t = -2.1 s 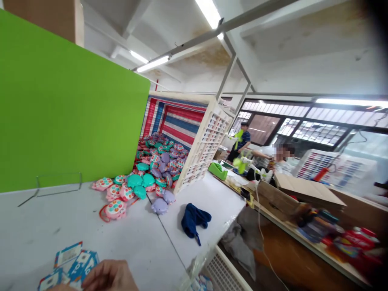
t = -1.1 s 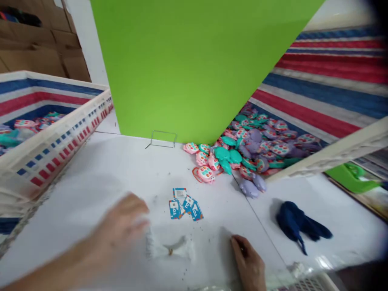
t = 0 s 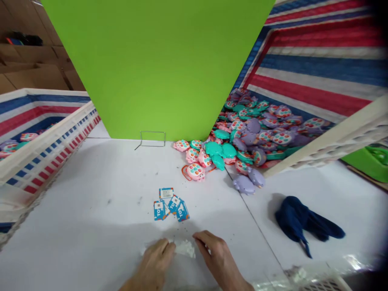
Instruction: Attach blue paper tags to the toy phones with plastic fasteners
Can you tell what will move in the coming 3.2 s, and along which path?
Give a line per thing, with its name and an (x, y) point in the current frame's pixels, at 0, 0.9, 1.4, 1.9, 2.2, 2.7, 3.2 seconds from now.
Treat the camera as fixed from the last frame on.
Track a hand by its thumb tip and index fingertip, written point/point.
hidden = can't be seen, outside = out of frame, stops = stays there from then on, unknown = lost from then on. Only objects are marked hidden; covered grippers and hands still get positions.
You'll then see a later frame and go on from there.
blue paper tag: (182, 211) (182, 211) (182, 211) (182, 211) (181, 211) (182, 209) (181, 201)
bundle of white plastic fasteners: (173, 249) (180, 265) (179, 238) (179, 238) (179, 238) hidden hidden
thin clear plastic fastener: hidden (196, 244) (201, 219) (216, 219) (192, 205) (184, 199) (190, 202)
left hand: (172, 254)/(175, 258) (195, 243)/(199, 260) (195, 244)/(198, 257) (175, 211)/(178, 203) (173, 213)/(178, 199) (176, 209)/(182, 207) (184, 197)/(183, 201)
right hand: (198, 241)/(191, 244) (203, 247)/(199, 254) (204, 221)/(202, 224) (216, 219)/(215, 229) (193, 206)/(192, 214) (184, 198)/(184, 206) (190, 197)/(193, 208)

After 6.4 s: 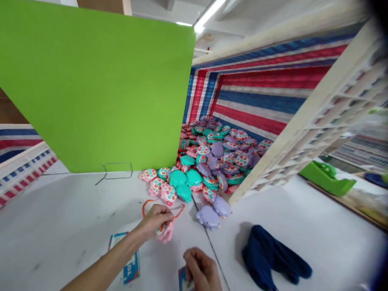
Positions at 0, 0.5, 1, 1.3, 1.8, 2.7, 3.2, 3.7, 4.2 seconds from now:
pink toy phone: (165, 230) (166, 262) (170, 271) (169, 276) (178, 283) (173, 288) (169, 288) (167, 284) (167, 282)
blue paper tag: (186, 279) (175, 276) (185, 272) (190, 266) (191, 268) (183, 260) (174, 253) hidden hidden
left hand: (173, 217)/(171, 224) (177, 243)/(175, 258) (176, 252)/(177, 257) (172, 246)/(171, 254) (191, 258)/(189, 264) (184, 257)/(182, 271) (178, 259)/(182, 268) (178, 263)/(181, 270) (178, 264)/(176, 262)
right hand: (183, 250)/(186, 269) (174, 245)/(175, 261) (176, 255)/(175, 264) (194, 258)/(190, 254) (189, 256)/(184, 253) (191, 254)/(188, 261) (189, 257)/(186, 255) (186, 256)/(182, 257) (182, 258)/(177, 261)

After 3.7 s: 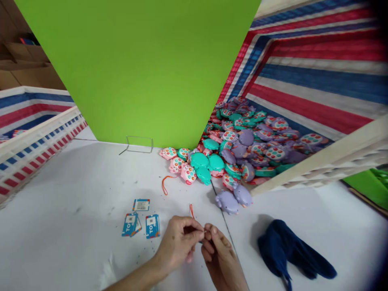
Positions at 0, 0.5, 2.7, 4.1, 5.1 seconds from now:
pink toy phone: (190, 247) (190, 245) outside hidden hidden
bundle of white plastic fasteners: (110, 272) (110, 272) (110, 272) (126, 281) (125, 282)
thin clear plastic fastener: hidden hidden hidden (168, 246) (199, 249)
left hand: (204, 233)/(206, 239) (204, 235)/(201, 232) (91, 261)/(99, 241) (166, 257)/(165, 277) (148, 239)/(157, 220)
right hand: (213, 229)/(206, 229) (209, 231)/(201, 231) (175, 281)/(176, 281) (177, 255)/(170, 253) (195, 248)/(194, 262)

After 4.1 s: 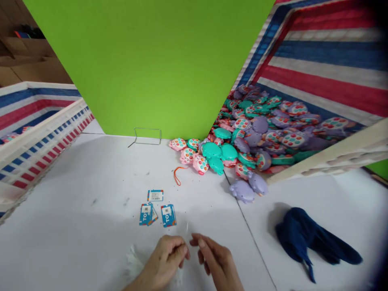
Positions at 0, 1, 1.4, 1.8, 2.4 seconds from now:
blue paper tag: (168, 215) (170, 218) (174, 226) (173, 224) (178, 225)
thin clear plastic fastener: (189, 234) (220, 237) (180, 221) (181, 222) (181, 225)
left hand: (188, 245)/(188, 263) (165, 228)/(173, 210) (173, 232)/(179, 221) (175, 229)/(176, 233) (172, 227)/(175, 232)
right hand: (199, 243)/(191, 240) (217, 236)/(216, 249) (181, 222)/(178, 232) (180, 221)/(181, 232) (182, 227)/(180, 233)

